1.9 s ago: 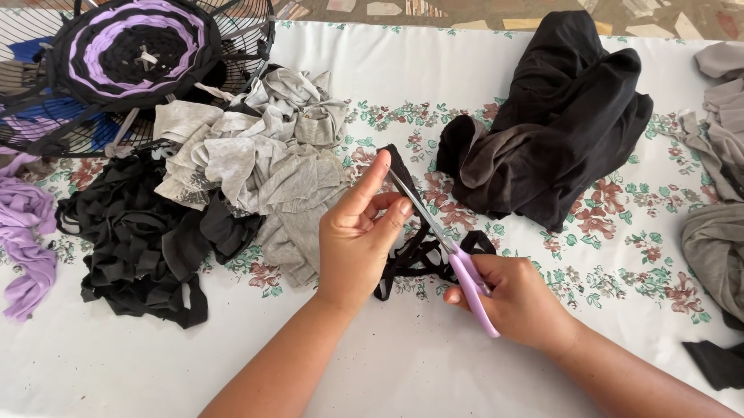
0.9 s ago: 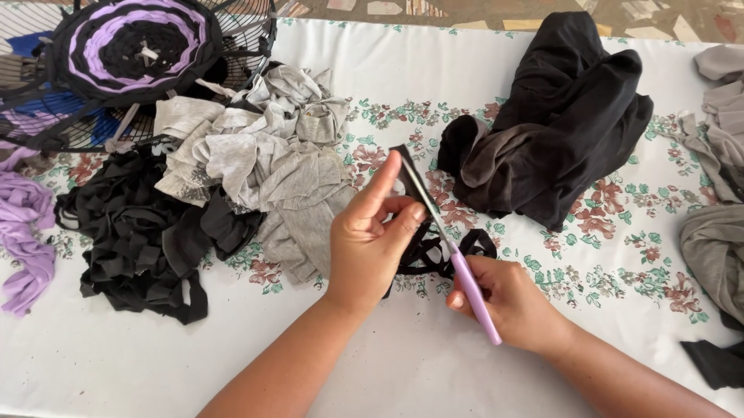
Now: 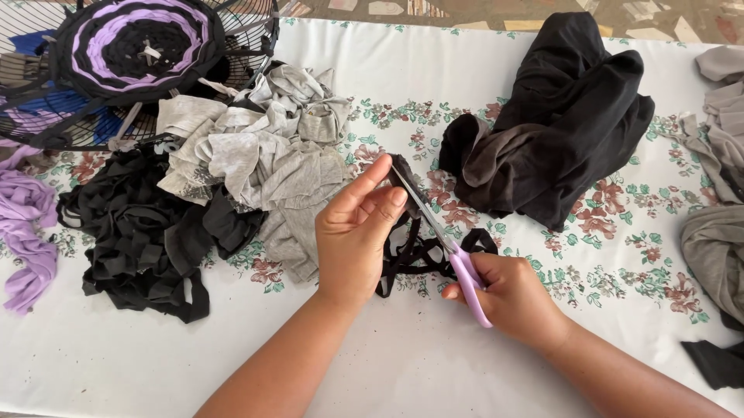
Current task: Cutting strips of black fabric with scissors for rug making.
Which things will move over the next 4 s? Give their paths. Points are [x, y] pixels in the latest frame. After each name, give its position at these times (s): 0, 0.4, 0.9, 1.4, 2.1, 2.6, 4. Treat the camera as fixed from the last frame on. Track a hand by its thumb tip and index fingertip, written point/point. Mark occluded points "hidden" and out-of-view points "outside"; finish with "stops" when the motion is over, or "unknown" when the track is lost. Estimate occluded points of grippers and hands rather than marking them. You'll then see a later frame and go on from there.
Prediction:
purple-handled scissors: [450, 247] [449, 247] [448, 250] [448, 248] [449, 246] [508, 215] [494, 205]
long thin black fabric strip: [414, 221] [417, 223] [418, 223] [425, 228] [428, 231] [415, 231] [436, 240]
left hand: [399, 200]/[389, 161] [408, 201]/[383, 138] [406, 200]/[368, 130] [418, 212]/[380, 134] [426, 217]/[390, 138] [403, 207]/[376, 124] [431, 220]/[404, 163]
right hand: [443, 288]/[463, 290] [445, 287]/[461, 289] [444, 291]/[461, 297] [442, 292]/[464, 299] [446, 291]/[456, 301] [469, 270]/[462, 245] [458, 260]/[460, 268]

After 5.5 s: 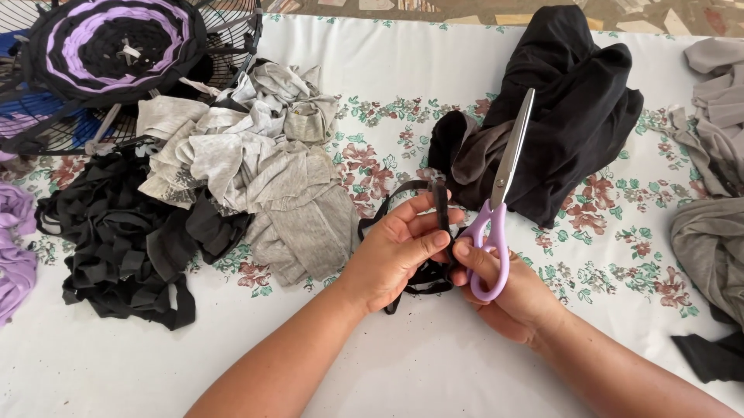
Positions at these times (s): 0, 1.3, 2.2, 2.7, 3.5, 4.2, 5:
purple-handled scissors: [499, 192] [499, 191] [547, 178] [515, 183] [501, 193] [509, 185] [494, 184]
long thin black fabric strip: [444, 232] [446, 244] [468, 251] [455, 247] [457, 248] [454, 249] [445, 246]
left hand: [442, 236]/[447, 200] [445, 264]/[456, 221] [458, 281]/[465, 211] [454, 267]/[466, 208] [451, 250]/[441, 197] [443, 238]/[433, 230] [438, 248]/[445, 207]
right hand: [461, 244]/[459, 252] [468, 243]/[459, 242] [495, 230]/[500, 221] [477, 241]/[473, 237] [463, 251]/[465, 249] [466, 246]/[474, 245] [467, 245]/[458, 238]

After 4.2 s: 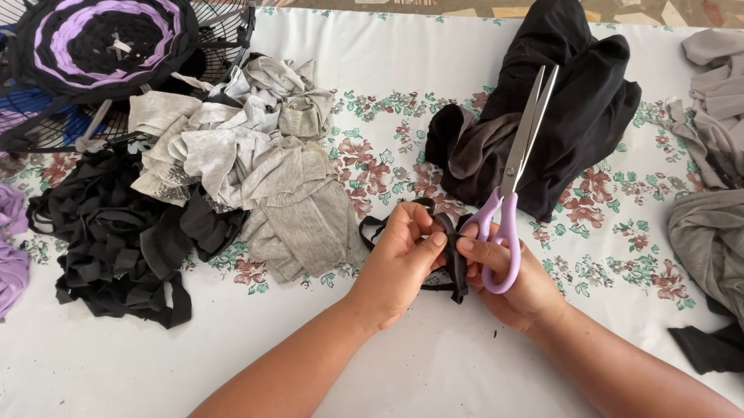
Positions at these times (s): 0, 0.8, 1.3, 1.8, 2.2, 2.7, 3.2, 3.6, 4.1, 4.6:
purple-handled scissors: [509, 181] [493, 181] [479, 200] [437, 261] [418, 273] [421, 272] [421, 260] [419, 257] [422, 253] [416, 258]
long thin black fabric strip: [452, 246] [443, 243] [435, 229] [357, 204] [357, 202] [361, 203] [386, 210] [387, 211] [400, 212] [368, 214]
left hand: [441, 235]/[431, 227] [437, 246]/[443, 204] [427, 238]/[421, 170] [344, 181]/[319, 107] [348, 188]/[325, 112] [358, 197]/[340, 118] [386, 208]/[367, 130] [386, 207]/[365, 129] [398, 221]/[384, 138] [363, 179]/[361, 148]
right hand: [465, 243]/[472, 242] [466, 243]/[456, 235] [444, 266]/[445, 264] [469, 313]/[450, 338] [443, 328]/[441, 349] [444, 327]/[442, 348] [430, 309]/[440, 336] [426, 309]/[441, 335] [429, 300]/[441, 332] [420, 309]/[440, 337]

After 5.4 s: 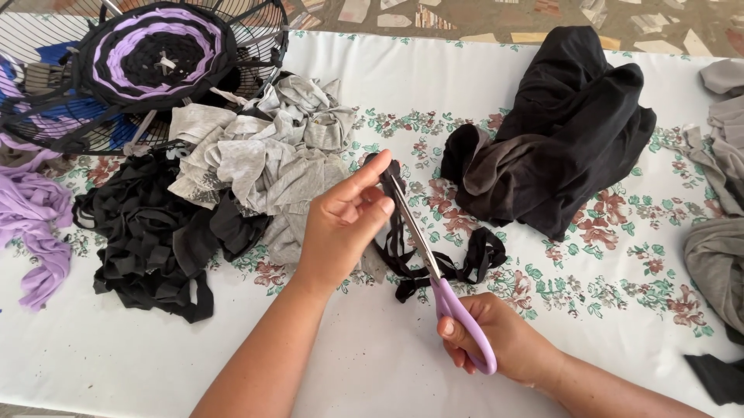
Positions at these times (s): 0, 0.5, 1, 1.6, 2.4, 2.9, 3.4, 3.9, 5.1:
purple-handled scissors: [434, 269] [433, 271] [430, 272] [431, 272] [429, 273] [445, 261] [454, 249] [455, 249] [465, 237]
left hand: [390, 207]/[386, 158] [394, 209]/[386, 149] [376, 192]/[371, 142] [386, 194]/[372, 151] [372, 183]/[363, 153] [375, 193]/[372, 145] [378, 200]/[367, 144] [380, 204]/[366, 147] [377, 191]/[362, 155]
right hand: [438, 319]/[455, 345] [437, 318]/[454, 345] [435, 322]/[450, 346] [434, 321]/[453, 347] [432, 325]/[449, 347] [451, 290]/[458, 281] [465, 276]/[475, 273] [460, 278]/[473, 277] [481, 258]/[505, 256]

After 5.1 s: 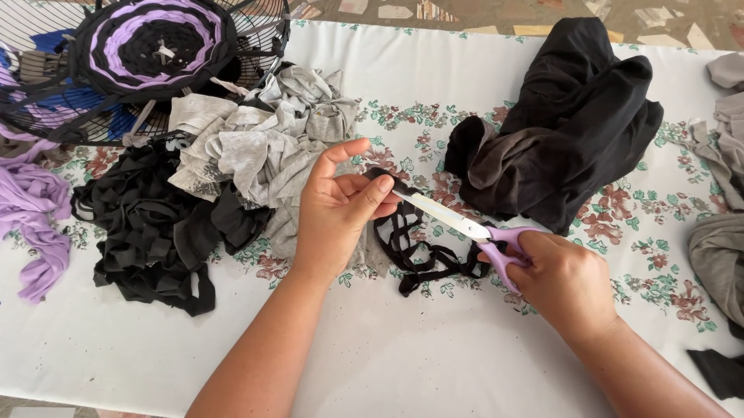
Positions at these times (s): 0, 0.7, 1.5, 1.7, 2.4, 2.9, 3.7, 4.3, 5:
purple-handled scissors: [472, 230] [455, 250] [451, 251] [451, 251] [525, 184] [587, 177] [526, 202] [529, 196] [513, 199]
long thin black fabric strip: [400, 226] [401, 227] [399, 228] [401, 229] [471, 244] [489, 242] [470, 248] [471, 245] [470, 241]
left hand: [384, 182]/[368, 145] [395, 190]/[373, 153] [384, 188]/[364, 167] [392, 194]/[376, 178] [469, 264]/[464, 215] [473, 267]/[458, 244] [466, 253]/[440, 230] [461, 245]/[432, 229] [469, 265]/[450, 237]
right hand: [488, 251]/[513, 250] [464, 296]/[486, 321] [461, 296]/[483, 323] [460, 299]/[482, 324] [506, 240]/[485, 243] [524, 222]/[524, 224] [485, 255]/[480, 245] [488, 254]/[489, 251] [477, 253]/[474, 243]

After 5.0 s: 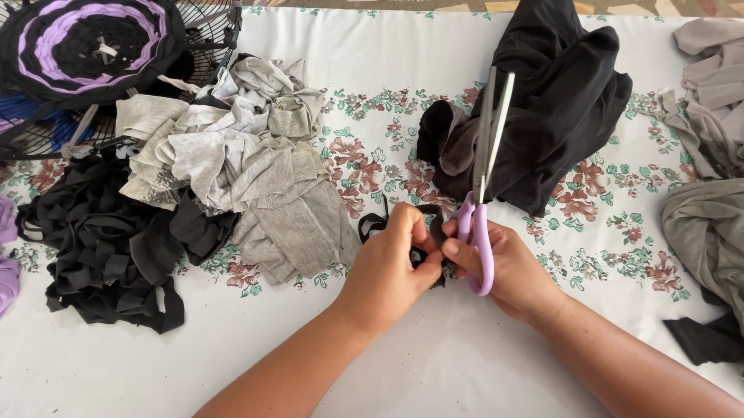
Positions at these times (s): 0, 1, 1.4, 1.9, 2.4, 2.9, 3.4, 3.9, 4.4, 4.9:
purple-handled scissors: [480, 188] [572, 143] [503, 182] [488, 190] [483, 189] [491, 182] [481, 181] [528, 160] [532, 159] [524, 161]
long thin black fabric strip: [438, 235] [458, 242] [440, 231] [440, 233] [442, 232] [443, 234] [438, 234] [460, 238] [452, 233] [445, 245]
left hand: [438, 259]/[417, 232] [439, 264]/[444, 263] [431, 241]/[436, 238] [437, 248]/[435, 248] [438, 248]/[438, 246] [433, 236]/[430, 227] [438, 257]/[430, 236] [443, 248]/[442, 222] [437, 233]/[428, 195] [440, 239]/[454, 247]
right hand: [446, 246]/[443, 236] [504, 188]/[508, 188] [462, 245]/[461, 238] [454, 251]/[458, 253] [454, 248]/[460, 248] [458, 243]/[458, 240] [450, 246]/[447, 233] [486, 221]/[484, 222] [486, 217]/[491, 222] [476, 219]/[476, 215]

